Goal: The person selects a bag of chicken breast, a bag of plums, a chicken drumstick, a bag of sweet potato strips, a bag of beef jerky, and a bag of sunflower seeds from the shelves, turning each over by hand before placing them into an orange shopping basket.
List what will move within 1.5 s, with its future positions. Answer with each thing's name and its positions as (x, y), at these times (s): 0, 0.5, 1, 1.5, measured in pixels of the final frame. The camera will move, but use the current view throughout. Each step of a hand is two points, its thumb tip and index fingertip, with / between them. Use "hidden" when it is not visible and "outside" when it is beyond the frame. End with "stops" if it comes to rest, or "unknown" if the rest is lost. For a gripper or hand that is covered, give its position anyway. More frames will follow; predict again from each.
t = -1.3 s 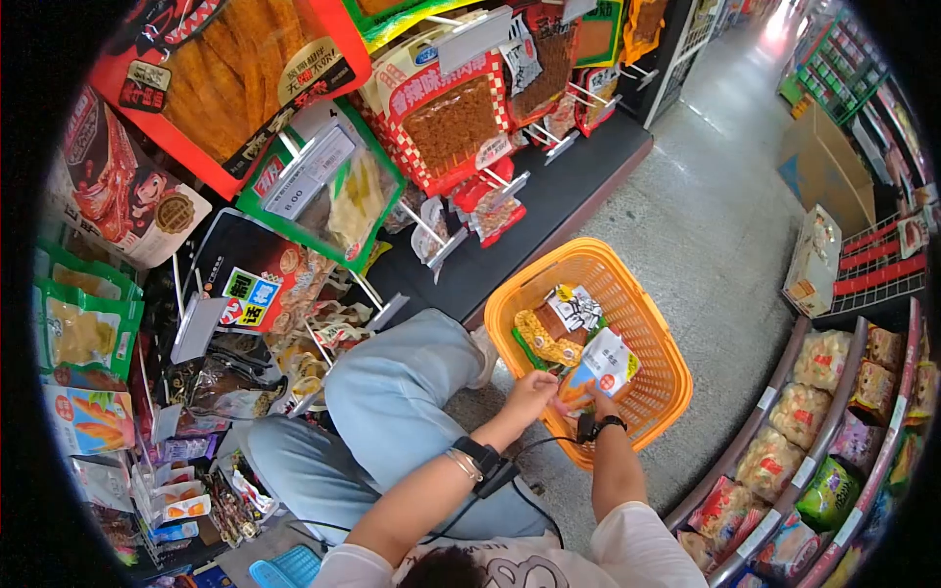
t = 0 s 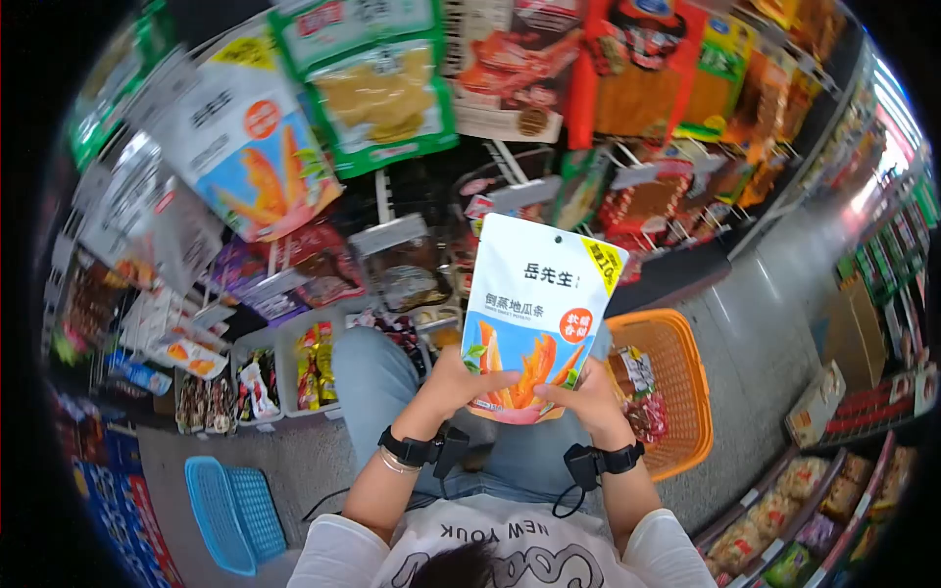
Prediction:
white and blue bag of sweet potato strips: (535, 318) (361, 327) (234, 297) (206, 196)
left hand: (516, 376)/(513, 346) (361, 391)/(322, 351) (232, 348)/(197, 318) (195, 231)/(161, 210)
right hand: (537, 390)/(542, 351) (380, 410)/(383, 391) (282, 369)/(286, 342) (253, 247)/(261, 215)

